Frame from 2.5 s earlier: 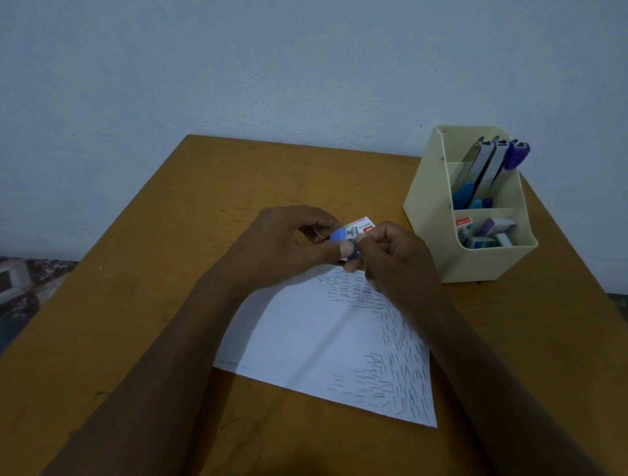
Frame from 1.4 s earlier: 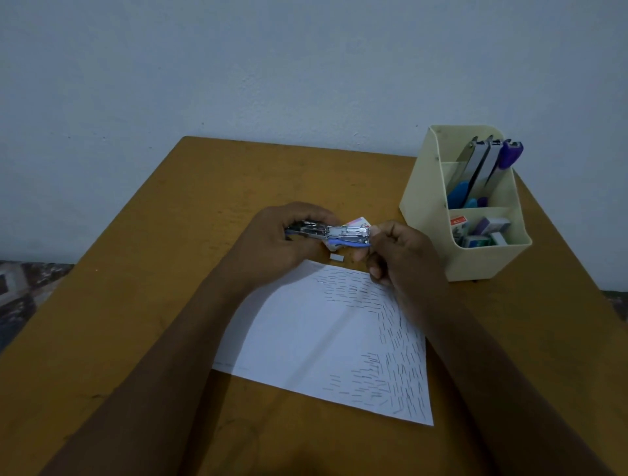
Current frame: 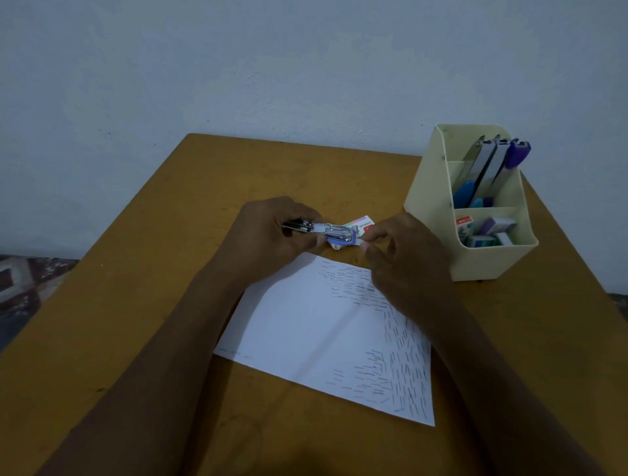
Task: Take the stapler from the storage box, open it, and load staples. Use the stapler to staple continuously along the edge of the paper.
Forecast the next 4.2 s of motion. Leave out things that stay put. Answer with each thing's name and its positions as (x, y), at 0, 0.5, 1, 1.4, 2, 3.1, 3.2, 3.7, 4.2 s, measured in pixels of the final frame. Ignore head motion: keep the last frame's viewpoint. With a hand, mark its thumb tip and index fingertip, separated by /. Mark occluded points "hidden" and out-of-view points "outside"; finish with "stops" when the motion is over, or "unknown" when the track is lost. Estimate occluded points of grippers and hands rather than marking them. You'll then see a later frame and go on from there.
small periwinkle stapler: (325, 232) (328, 238) (330, 240) (329, 240) (331, 241) (335, 241) (335, 238) (338, 232) (299, 210)
short strip of staples: (360, 241) (361, 233) (346, 237) (346, 240) hidden hidden hidden hidden hidden
left hand: (320, 236)/(324, 219) (329, 245)/(332, 226) (333, 248)/(338, 230) (332, 248)/(336, 228) (332, 249)/(336, 231) (330, 245)/(335, 213) (336, 247)/(338, 205) (337, 243)/(334, 231) (302, 219)/(300, 216)
right hand: (365, 239)/(363, 237) (364, 229)/(360, 228) (358, 235)/(356, 234) (357, 239)/(355, 238) (348, 248)/(347, 230) (361, 244)/(357, 238) (359, 242)/(356, 236) (344, 237)/(356, 214) (308, 279)/(339, 261)

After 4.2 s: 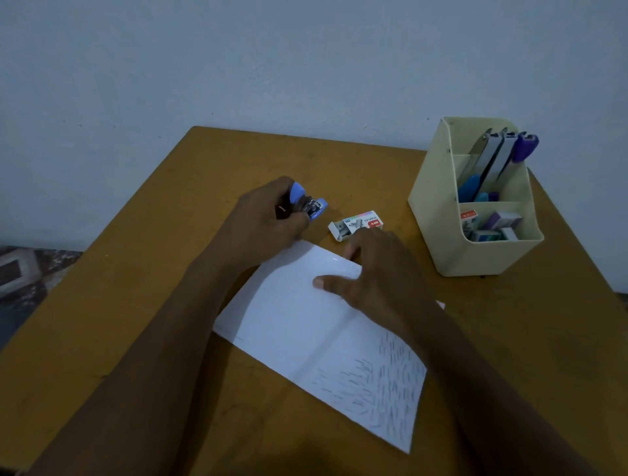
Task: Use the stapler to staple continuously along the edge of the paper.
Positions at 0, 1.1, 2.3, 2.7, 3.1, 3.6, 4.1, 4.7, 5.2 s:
small periwinkle stapler: (302, 203) (279, 222) (290, 228) (294, 233) (293, 239) (292, 240) (299, 240) (301, 238) (303, 236)
white paper with staples: (332, 332) (358, 246) (357, 238) (358, 236) (359, 234) (362, 229) stops
left hand: (305, 211)/(303, 209) (292, 231)/(289, 226) (315, 236)/(296, 244) (315, 240)/(296, 251) (308, 253)/(301, 252) (315, 256)/(318, 251) (321, 256)/(324, 250) (327, 249)/(325, 249) (329, 248)/(331, 243)
right hand: (311, 272)/(342, 255) (400, 210)/(402, 204) (401, 206)/(396, 201) (402, 205)/(397, 201) (401, 205)/(396, 201) (403, 201)/(400, 193) stops

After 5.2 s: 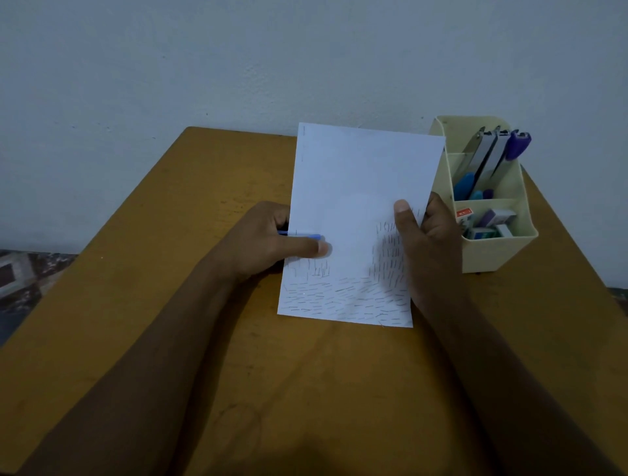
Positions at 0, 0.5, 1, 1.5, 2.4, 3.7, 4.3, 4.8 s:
small periwinkle stapler: (299, 236) (295, 240) (285, 239) (294, 240) (300, 238) (282, 245) (291, 241) (292, 234)
left hand: (325, 247)/(327, 242) (328, 259)/(321, 247) (306, 254)/(303, 254) (319, 255)/(316, 254) (326, 252)/(324, 248) (306, 264)/(310, 259) (316, 255)/(308, 256) (314, 249)/(318, 242)

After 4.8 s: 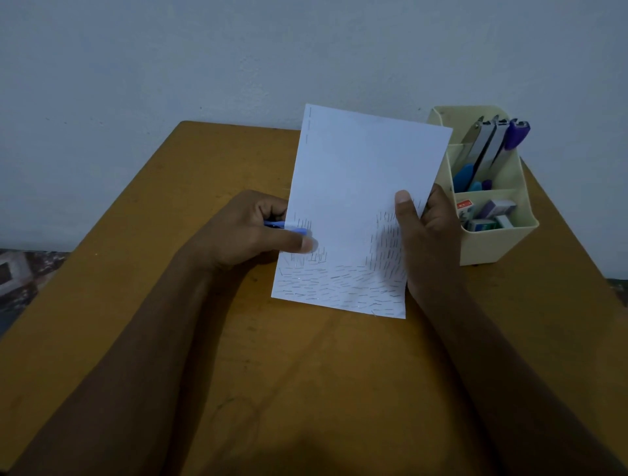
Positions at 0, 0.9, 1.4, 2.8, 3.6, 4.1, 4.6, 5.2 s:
small periwinkle stapler: (287, 228) (288, 234) (290, 230) (293, 195) (479, 139) (482, 139) (462, 145) (455, 153)
white paper with staples: (357, 211) (357, 213) (354, 212) (315, 291) (322, 296) stops
bright blue and silver stapler: (472, 155) (472, 155) (472, 155) (472, 155) (472, 155) (472, 155) (472, 155) (501, 103)
left hand: (310, 243)/(314, 236) (318, 247)/(316, 244) (312, 247)/(315, 238) (315, 209)/(310, 176) (467, 149)/(472, 114) (481, 135)/(481, 101) (464, 154)/(463, 116) (505, 60)/(499, 57)
right hand: (402, 191)/(401, 180) (401, 192)/(399, 182) (399, 192)/(397, 182) (343, 240)/(350, 223) (515, 165)/(502, 158) (500, 138)/(506, 105) (489, 150)/(496, 113) (500, 127)/(516, 84)

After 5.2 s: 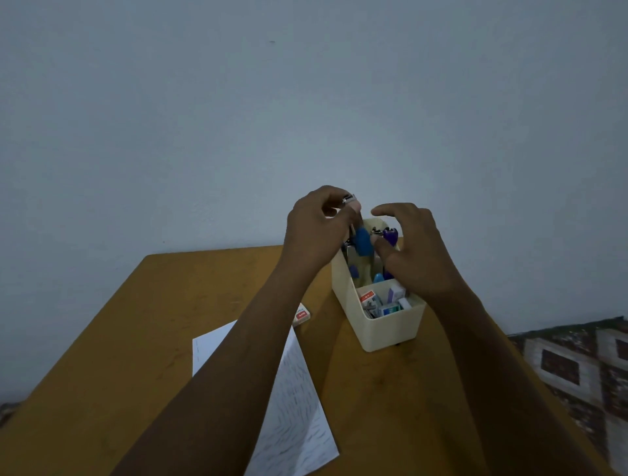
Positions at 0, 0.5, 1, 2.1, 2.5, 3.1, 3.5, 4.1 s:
bright blue and silver stapler: (357, 226) (272, 246) (268, 316) (272, 319) (278, 319) (275, 321) (278, 323) (255, 329)
left hand: (352, 200)/(352, 196) (248, 221)/(251, 225) (238, 309)/(249, 312) (266, 330)/(270, 334) (267, 331)/(272, 335) (266, 330)/(273, 340) (269, 332)/(274, 342) (251, 320)/(254, 324)
right hand: (372, 236)/(373, 208) (287, 272)/(286, 235) (267, 323)/(267, 310) (285, 313)/(284, 313) (289, 314)/(287, 312) (289, 310)/(282, 311) (292, 312)/(284, 316) (300, 312)/(296, 300)

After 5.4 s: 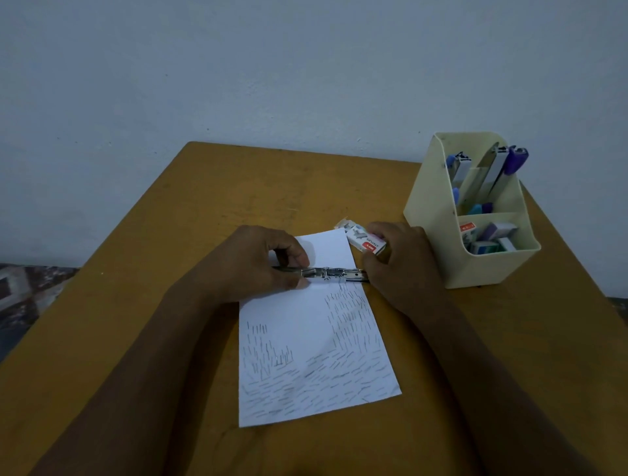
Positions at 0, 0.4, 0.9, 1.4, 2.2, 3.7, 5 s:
small white and red staple box: (363, 238) (371, 233) (357, 224) stops
bright blue and silver stapler: (319, 274) (322, 268) (325, 262) (333, 265) (347, 263) (351, 261) (339, 272)
left hand: (307, 278)/(311, 264) (303, 276)/(307, 261) (303, 272)/(306, 257) (312, 278)/(315, 262) (351, 272)/(367, 234) (346, 273)/(354, 266) (333, 239)/(336, 235)
right hand: (366, 248)/(367, 222) (374, 240)/(382, 220) (373, 254)/(359, 244) (370, 238)/(370, 222) (364, 243)/(368, 212) (370, 240)/(371, 215) (356, 269)/(352, 249)

